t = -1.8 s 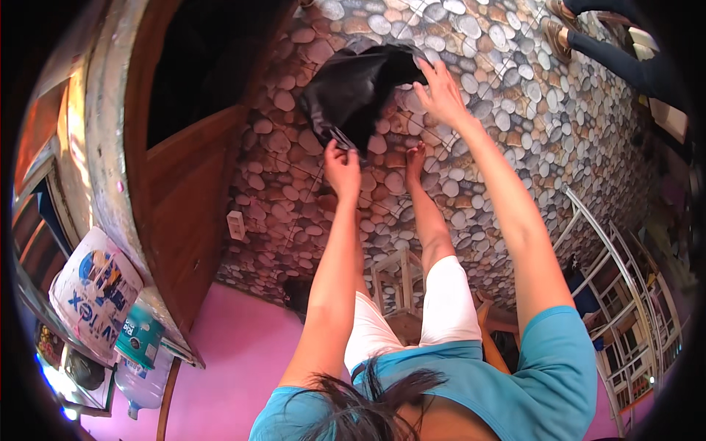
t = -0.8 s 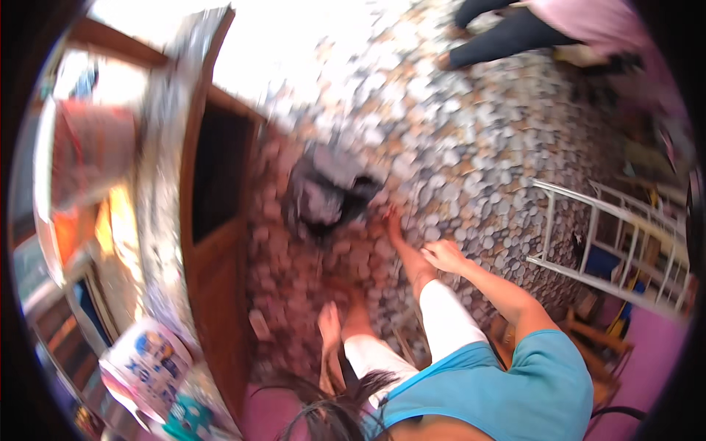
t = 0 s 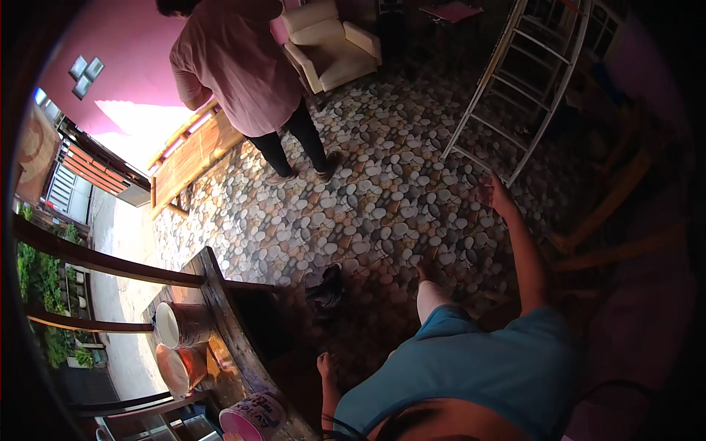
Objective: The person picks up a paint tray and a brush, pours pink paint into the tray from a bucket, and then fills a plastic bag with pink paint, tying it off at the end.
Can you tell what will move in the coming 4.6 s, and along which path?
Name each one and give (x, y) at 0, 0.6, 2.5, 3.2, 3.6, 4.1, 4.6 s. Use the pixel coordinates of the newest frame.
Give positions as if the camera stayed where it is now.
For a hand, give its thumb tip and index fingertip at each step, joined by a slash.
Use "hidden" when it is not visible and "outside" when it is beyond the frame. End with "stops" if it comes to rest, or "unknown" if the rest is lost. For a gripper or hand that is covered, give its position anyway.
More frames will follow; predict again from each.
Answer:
pink-coated paint tray: (450, 12) (438, 23) outside outside outside outside outside
orange-handled paintbrush: hidden hidden hidden (193, 277) (247, 361) (313, 431) (331, 437)
left hand: (326, 352)/(327, 352) (365, 301)/(362, 303) outside outside/(423, 438) outside outside outside
right hand: (493, 169)/(480, 181) (472, 51)/(464, 60) (192, 202)/(203, 218) (173, 262)/(182, 258) (228, 350)/(235, 350) (303, 429)/(306, 425) (343, 421)/(323, 428)

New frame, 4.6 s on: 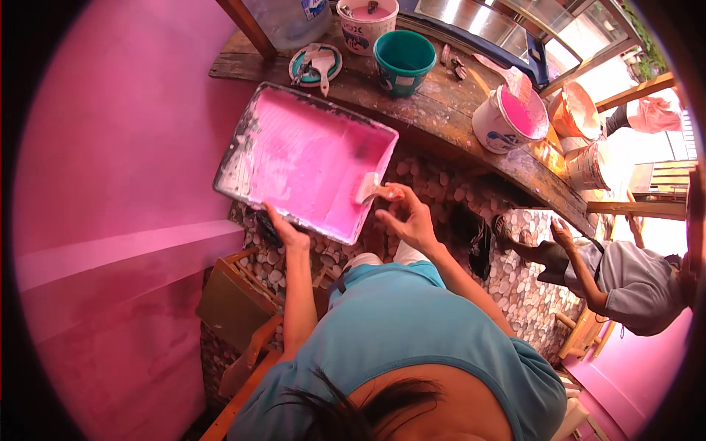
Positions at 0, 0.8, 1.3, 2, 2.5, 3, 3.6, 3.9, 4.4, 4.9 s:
pink-coated paint tray: (307, 162) (279, 164) (280, 136) (308, 127) (290, 130) (288, 125) (297, 122) (291, 129) (304, 121) (332, 113)
orange-handled paintbrush: (377, 190) (366, 148) (366, 148) (366, 148) (366, 148) (366, 148) (366, 148) (366, 148) (366, 148) (399, 150)
teal bucket: (404, 62) (415, 38) (487, 133) (516, 199) (558, 184) (598, 180) stops
left hand: (263, 203)/(270, 196) (252, 207)/(256, 208) (242, 177)/(246, 166) (260, 160)/(267, 155) (249, 164)/(258, 156) (254, 165)/(242, 159) (255, 157)/(262, 154) (254, 166)/(259, 163) (262, 156)/(269, 154) (287, 138)/(299, 138)
right hand: (380, 214)/(390, 187) (433, 61)/(432, 65) (500, 177)/(492, 178) (540, 237)/(533, 234) (564, 225)/(557, 220) (520, 189)/(515, 189) (579, 156)/(579, 156) (526, 181)/(532, 183) (413, 175)/(419, 143) (405, 148)/(404, 149)

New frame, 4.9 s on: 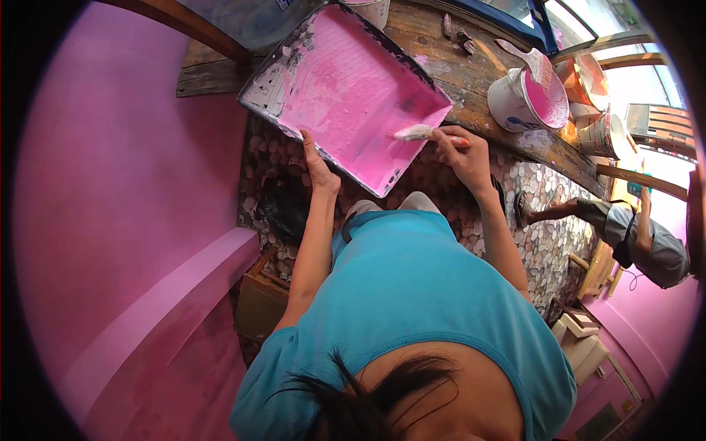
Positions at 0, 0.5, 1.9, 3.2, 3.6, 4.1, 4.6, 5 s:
pink-coated paint tray: (347, 96) (351, 108) (359, 108) (384, 91) (408, 79) (389, 92) (396, 95) (414, 89)
orange-handled paintbrush: (428, 135) (432, 142) (428, 158) (415, 157) stops
large white Avitex paint bucket: (528, 100) (528, 100) (528, 100) (528, 100) (528, 100) (514, 99) stops
left hand: (301, 131)/(312, 125) (313, 126)/(329, 116) (314, 125)/(333, 114) (301, 125)/(313, 116) (314, 116)/(321, 108) (297, 138)/(302, 125) (301, 140)/(303, 127) (313, 131)/(311, 119)
right hand: (437, 135)/(435, 134) (435, 149)/(436, 148) (427, 174)/(430, 171) (565, 149)/(552, 149) (571, 132)/(558, 129) (564, 104)/(555, 106) (561, 99)/(556, 101) (558, 100)/(556, 106)

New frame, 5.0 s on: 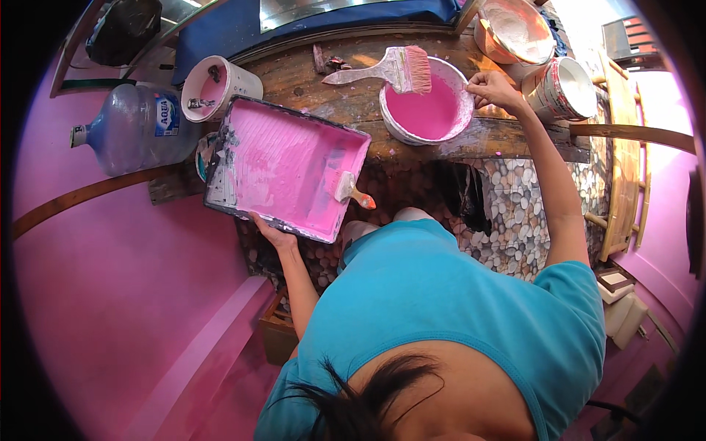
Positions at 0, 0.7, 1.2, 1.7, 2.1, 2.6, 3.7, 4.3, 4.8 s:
pink-coated paint tray: (289, 169) (286, 163) (302, 156) (304, 125) stops
large white Avitex paint bucket: (427, 103) (457, 121) (469, 153) (455, 151) stops
left hand: (251, 212)/(254, 197) (247, 200)/(257, 184) (256, 167)/(273, 154) (256, 124)/(272, 119) (232, 140)/(242, 135) (323, 259)/(319, 253) (452, 287)/(451, 282) (453, 277)/(452, 270) (443, 233)/(453, 220)
right hand: (466, 86)/(468, 92) (502, 114)/(503, 119) (518, 152)/(519, 154) (522, 182)/(520, 175) (480, 249)/(478, 250) (414, 292)/(413, 295) (469, 330)/(482, 321) (461, 309)/(452, 301) (458, 252)/(453, 248)

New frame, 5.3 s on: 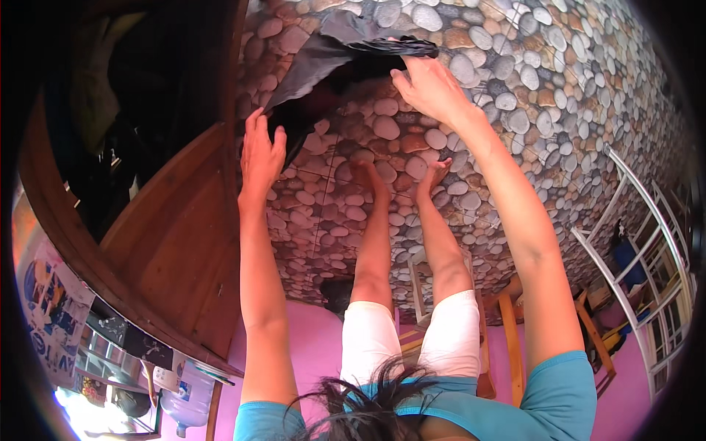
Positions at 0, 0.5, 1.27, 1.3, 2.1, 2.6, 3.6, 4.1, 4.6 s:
black plastic bag: (336, 68) (334, 77) (366, 78) (366, 77) (342, 86) stops
knotted bag of pink paint: hidden (304, 64) (313, 67) (312, 70) (316, 316) (250, 434) (212, 436) (220, 429) (195, 408)
left hand: (281, 136)/(268, 114) (286, 144)/(244, 88) (277, 140)/(251, 98) (277, 140)/(250, 99) (302, 256)/(360, 238) (238, 354)/(269, 326) (194, 398)/(200, 400) (216, 386)/(213, 383) (195, 392)/(179, 378)
right hand: (397, 72)/(393, 36) (372, 65)/(371, 27) (331, 66)/(338, 53) (332, 66)/(337, 53) (363, 378)/(365, 371) outside (187, 431)/(186, 423) (194, 430)/(194, 428) (186, 403)/(188, 405)

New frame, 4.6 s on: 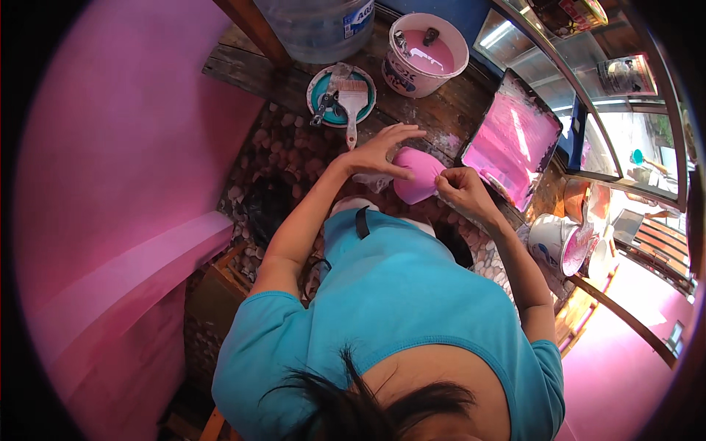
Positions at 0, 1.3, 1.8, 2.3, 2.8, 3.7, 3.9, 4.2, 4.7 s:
knotted bag of pink paint: (416, 175) (398, 159) (401, 158) (398, 156) (400, 155) stops
left hand: (412, 167)/(425, 135) (413, 158)/(420, 157) (415, 161)/(421, 159) (412, 159)/(415, 161) (412, 167)/(412, 169) (409, 165)/(408, 168) (409, 175)/(409, 174) (410, 163)/(412, 161) (415, 161)/(415, 160)
right hand: (436, 178)/(442, 197) (416, 151)/(416, 163) (420, 153)/(419, 163) (416, 157)/(416, 159) (419, 162)/(419, 168) (416, 164)/(419, 168) (417, 168)/(419, 177) (415, 159)/(414, 173) (428, 160)/(432, 161)

